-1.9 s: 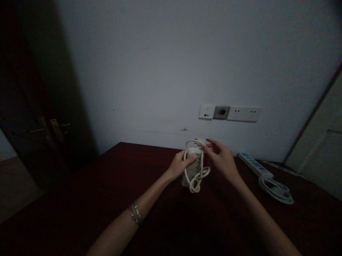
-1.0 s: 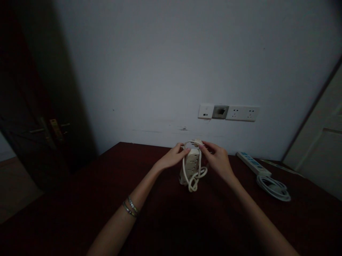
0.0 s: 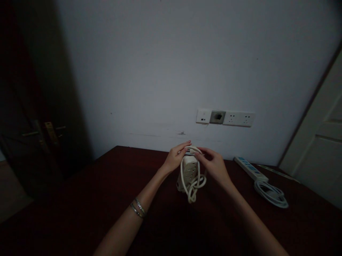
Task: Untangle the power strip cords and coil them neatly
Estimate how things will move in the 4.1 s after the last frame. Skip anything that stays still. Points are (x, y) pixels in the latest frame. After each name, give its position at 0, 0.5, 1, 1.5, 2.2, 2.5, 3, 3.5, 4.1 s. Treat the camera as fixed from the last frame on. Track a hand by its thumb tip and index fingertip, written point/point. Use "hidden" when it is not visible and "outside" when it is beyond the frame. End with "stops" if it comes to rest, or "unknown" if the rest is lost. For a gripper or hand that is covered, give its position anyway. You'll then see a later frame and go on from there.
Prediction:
cream power strip with cord and plug: (189, 174) (188, 174) (187, 174) (185, 173) (186, 169) (186, 168) (187, 168) (188, 158) (191, 156)
left hand: (188, 148)/(193, 144) (190, 151)/(196, 144) (186, 147)/(190, 146) (183, 146)/(185, 145) (178, 147)/(180, 147) (181, 149)/(180, 149) (178, 179)/(186, 164) (184, 167)/(180, 147) (184, 165)/(185, 144)
right hand: (195, 153)/(194, 149) (195, 155)/(194, 148) (195, 155)/(195, 155) (193, 155)/(192, 156) (199, 150)/(202, 150) (201, 151)/(203, 151) (204, 152)/(206, 151) (211, 147)/(215, 148) (207, 147)/(206, 149)

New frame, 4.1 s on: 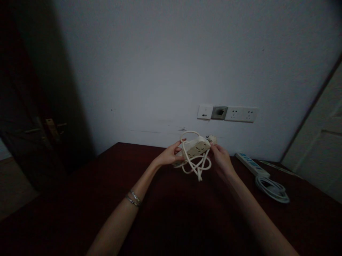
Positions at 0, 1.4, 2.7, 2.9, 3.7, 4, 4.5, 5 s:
cream power strip with cord and plug: (192, 151) (187, 177) (188, 184) (188, 184) (185, 183) stops
left hand: (185, 161)/(186, 140) (182, 178)/(182, 174) (192, 172)/(194, 172) (191, 171)/(193, 172) (189, 163)/(188, 167) (189, 162)/(188, 165) (189, 162)/(190, 162) (191, 168)/(190, 165)
right hand: (208, 143)/(207, 145) (202, 144)/(208, 143) (203, 149)/(202, 152) (203, 151)/(202, 151) (191, 160)/(192, 162) (192, 161)/(192, 162) (191, 166)/(189, 165) (193, 166)/(190, 166)

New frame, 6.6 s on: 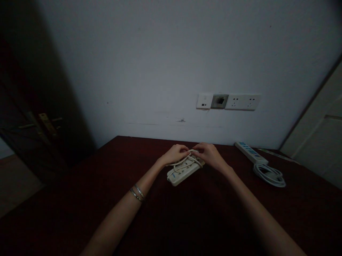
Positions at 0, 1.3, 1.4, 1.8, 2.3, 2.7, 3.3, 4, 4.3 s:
left hand: (191, 152)/(191, 154) (186, 149)/(185, 147) (188, 151)/(184, 151) (188, 154)/(186, 155) (188, 156)/(186, 154) (189, 159)/(187, 156) (192, 162)/(189, 160) (192, 163)/(187, 161) (189, 148)/(184, 148)
right hand: (193, 152)/(192, 151) (191, 149)/(188, 146) (191, 149)/(187, 146) (191, 149)/(188, 149) (191, 149)/(191, 148) (192, 150)/(190, 149) (195, 154)/(193, 152) (197, 156)/(194, 154) (198, 157)/(195, 155)

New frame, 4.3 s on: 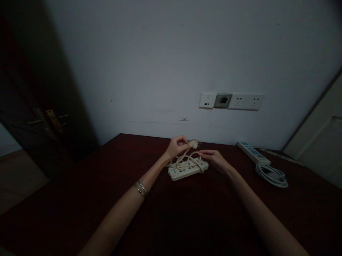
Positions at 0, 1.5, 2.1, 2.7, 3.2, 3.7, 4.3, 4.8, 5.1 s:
cream power strip with cord and plug: (188, 169) (187, 169) (190, 170) (191, 175) (191, 179) (192, 176) (166, 153) (165, 147) (170, 160)
left hand: (191, 146)/(186, 146) (188, 138)/(188, 135) (187, 150)/(192, 147) (184, 153)/(189, 152) (181, 160)/(183, 149) (184, 181)/(179, 177) (159, 153)/(158, 157) (162, 149)/(163, 154) (167, 157)/(169, 164)
right hand: (200, 155)/(197, 154) (192, 141)/(188, 141) (214, 130)/(211, 131) (212, 129)/(205, 131) (206, 137)/(202, 138) (219, 124)/(216, 127) (296, 102)/(290, 107) (324, 90)/(318, 94) (312, 79)/(302, 84)

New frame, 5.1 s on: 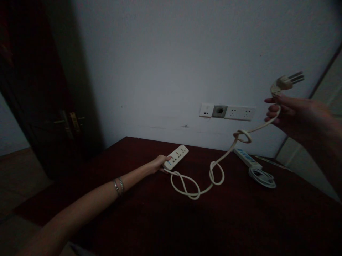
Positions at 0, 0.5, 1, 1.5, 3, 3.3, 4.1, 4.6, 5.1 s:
cream power strip with cord and plug: (176, 157) (180, 163) (181, 163) (181, 164) (180, 160) (180, 158) stops
left hand: (171, 157)/(173, 163) (176, 162)/(177, 166) (177, 164)/(175, 169) (176, 167)/(172, 167) (199, 144)/(198, 149) (191, 140)/(191, 144) (198, 144)/(195, 140) (198, 146)/(197, 136) (198, 151)/(201, 141)
right hand: (273, 100)/(266, 103) (252, 97)/(245, 101) (244, 104)/(239, 107) (239, 110)/(234, 113) (220, 127)/(218, 130) (219, 127)/(215, 129) (225, 126)/(221, 127) (223, 126)/(219, 126) (222, 128)/(217, 127)

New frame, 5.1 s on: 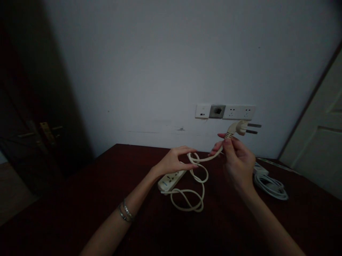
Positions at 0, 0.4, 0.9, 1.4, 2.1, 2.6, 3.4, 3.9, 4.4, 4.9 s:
left hand: (197, 169)/(199, 154) (198, 163)/(195, 146) (201, 167)/(199, 150) (199, 162)/(196, 145) (199, 166)/(196, 148) (204, 168)/(200, 149) (201, 161)/(200, 150) (201, 165)/(201, 152) (206, 169)/(205, 152) (202, 159)/(200, 148)
right hand: (226, 140)/(219, 136) (230, 137)/(227, 137) (228, 139)/(227, 141) (220, 141)/(221, 144) (213, 144)/(215, 145) (208, 145)/(209, 145) (202, 153)/(201, 147) (207, 151)/(204, 146) (202, 156)/(200, 153) (202, 157)/(195, 153)

